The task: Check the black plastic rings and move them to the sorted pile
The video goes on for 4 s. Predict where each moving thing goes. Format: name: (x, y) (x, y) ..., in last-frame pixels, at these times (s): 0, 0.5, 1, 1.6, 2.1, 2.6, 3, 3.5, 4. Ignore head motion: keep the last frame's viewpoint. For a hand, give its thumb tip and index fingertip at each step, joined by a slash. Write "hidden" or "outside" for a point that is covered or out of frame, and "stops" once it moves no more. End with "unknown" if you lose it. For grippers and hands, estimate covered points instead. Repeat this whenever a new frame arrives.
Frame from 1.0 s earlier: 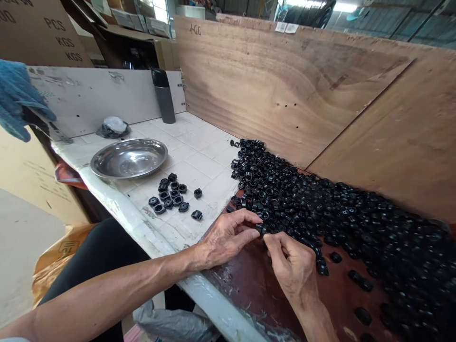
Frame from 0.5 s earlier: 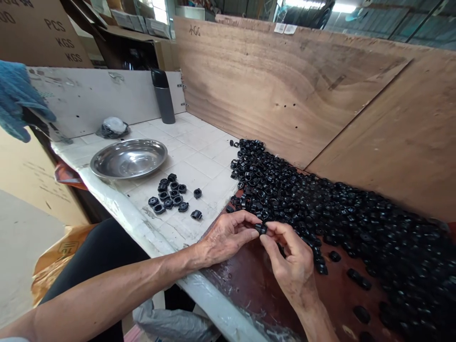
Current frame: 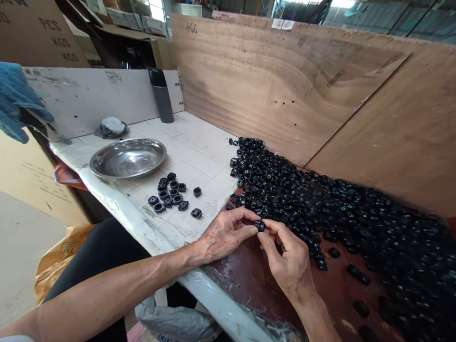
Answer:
black plastic ring: (259, 225) (259, 225) (258, 228) (247, 237) (217, 230) (191, 224) stops
black plastic ring: hidden hidden hidden hidden hidden hidden (247, 235) (259, 227) (259, 226)
left hand: (260, 229)/(261, 221) (259, 230)/(261, 222) (256, 232)/(262, 226) (242, 241)/(252, 234) (220, 225)/(216, 229) (255, 236)/(254, 226) (247, 239)/(247, 235) (258, 227)/(259, 222) (259, 231)/(260, 223)
right hand: (264, 230)/(262, 227) (263, 231)/(263, 227) (261, 227)/(260, 234) (249, 234)/(247, 239) (269, 245)/(275, 254) (268, 242)/(270, 242) (265, 239)/(272, 245) (266, 230)/(263, 220) (264, 228)/(260, 229)

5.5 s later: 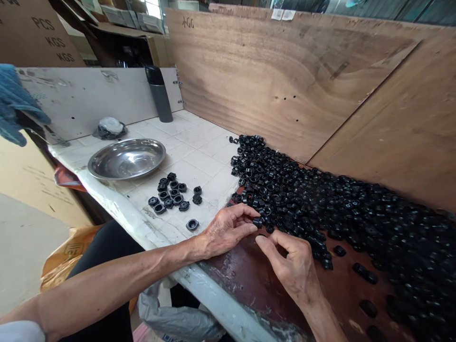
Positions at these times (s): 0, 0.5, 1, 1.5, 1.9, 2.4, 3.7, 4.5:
black plastic ring: (258, 222) (250, 236) (250, 232) (251, 229) (260, 225) (263, 227) stops
left hand: (261, 228)/(260, 218) (243, 239)/(254, 235) (250, 227)/(248, 228) (248, 235)/(257, 226) (261, 234)/(262, 223) (263, 234)/(264, 226) (263, 234)/(265, 226) (256, 233)/(266, 226)
right hand: (261, 235)/(265, 247) (261, 234)/(262, 247) (266, 242)/(260, 239) (266, 231)/(265, 225) (267, 231)/(269, 223) (266, 230)/(265, 227) (268, 230)/(268, 221) (266, 225)/(262, 232)

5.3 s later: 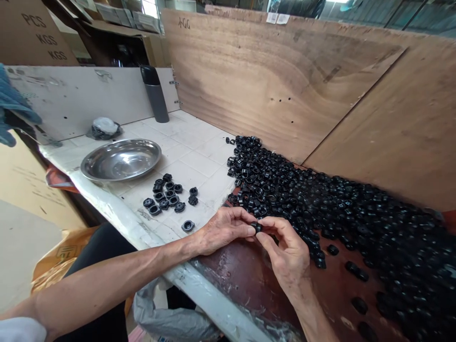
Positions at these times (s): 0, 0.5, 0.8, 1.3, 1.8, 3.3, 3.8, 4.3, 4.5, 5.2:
black plastic ring: (256, 227) (258, 226) (257, 227) (256, 224) (257, 226) (192, 219) stops
black plastic ring: hidden hidden hidden hidden hidden hidden (252, 221) (265, 220) stops
left hand: (259, 232)/(257, 224) (260, 234)/(259, 225) (259, 231)/(258, 223) (258, 229)/(257, 222) (261, 232)/(259, 223) (262, 241)/(266, 236) (254, 225)/(258, 221) (269, 228)/(268, 215) (268, 228)/(268, 217) (260, 227)/(265, 215)
right hand: (261, 231)/(260, 226) (265, 229)/(261, 221) (266, 228)/(260, 240) (262, 231)/(260, 227) (262, 229)/(259, 230) (283, 255)/(288, 250) (271, 237)/(266, 234) (272, 227)/(273, 221) (267, 228)/(270, 224) (267, 226)/(267, 220)

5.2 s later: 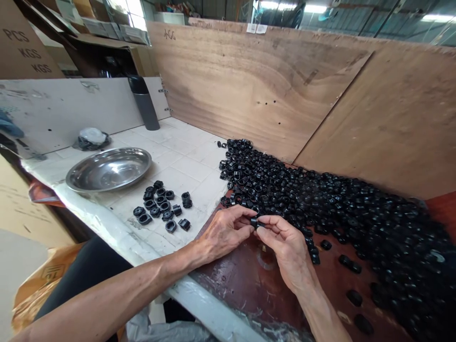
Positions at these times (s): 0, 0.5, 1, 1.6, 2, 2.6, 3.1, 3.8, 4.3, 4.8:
black plastic ring: (255, 222) (258, 222) (258, 222) (258, 224) (258, 221) (257, 223) (257, 221) (257, 223) (220, 216) (190, 211)
left hand: (253, 228)/(257, 215) (259, 227)/(259, 216) (256, 227)/(260, 217) (260, 229)/(261, 220) (256, 226)/(260, 217) (259, 228)/(261, 219) (258, 228)/(259, 217) (255, 228)/(258, 218) (197, 220)/(200, 226) (226, 225)/(231, 216)
right hand: (259, 226)/(259, 220) (262, 227)/(259, 222) (261, 226)/(262, 221) (263, 225)/(265, 214) (260, 228)/(258, 233) (261, 225)/(259, 231) (262, 226)/(260, 236) (257, 226)/(257, 224) (269, 233)/(268, 233) (255, 235)/(251, 233)

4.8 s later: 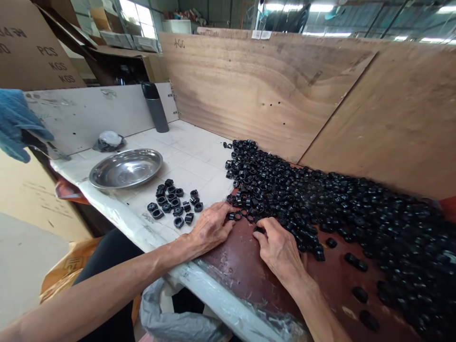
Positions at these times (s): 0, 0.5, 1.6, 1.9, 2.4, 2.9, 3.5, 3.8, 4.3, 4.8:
black plastic ring: (232, 217) (245, 224) stops
left hand: (232, 221)/(237, 212) (243, 229)/(240, 227) (247, 228)/(248, 220) (247, 232)/(249, 221) stops
right hand: (260, 230)/(256, 228) (251, 233)/(247, 226) (249, 229)/(251, 226) (248, 228)/(251, 223) (252, 228)/(250, 220) (251, 230)/(247, 223) (250, 230)/(250, 236) (248, 229)/(249, 238) (251, 227)/(248, 235) (249, 228)/(248, 229)

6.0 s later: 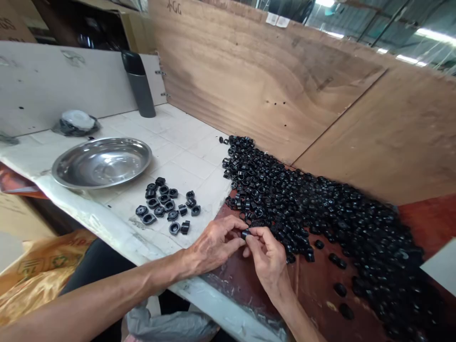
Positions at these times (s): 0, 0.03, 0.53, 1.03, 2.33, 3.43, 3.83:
black plastic ring: (245, 234) (244, 234) (215, 210) (187, 187) stops
black plastic ring: hidden hidden hidden hidden (243, 222) (251, 224) (253, 224)
left hand: (241, 239)/(247, 229) (240, 239)/(247, 229) (212, 253)/(224, 252) (240, 239)/(243, 232) (237, 226)/(247, 218) (251, 230)/(253, 221) (253, 232)/(254, 222)
right hand: (247, 234)/(246, 235) (246, 234)/(245, 235) (241, 257)/(239, 267) (277, 254)/(278, 249) (249, 228)/(249, 224) (260, 228)/(257, 219) (257, 228)/(255, 223)

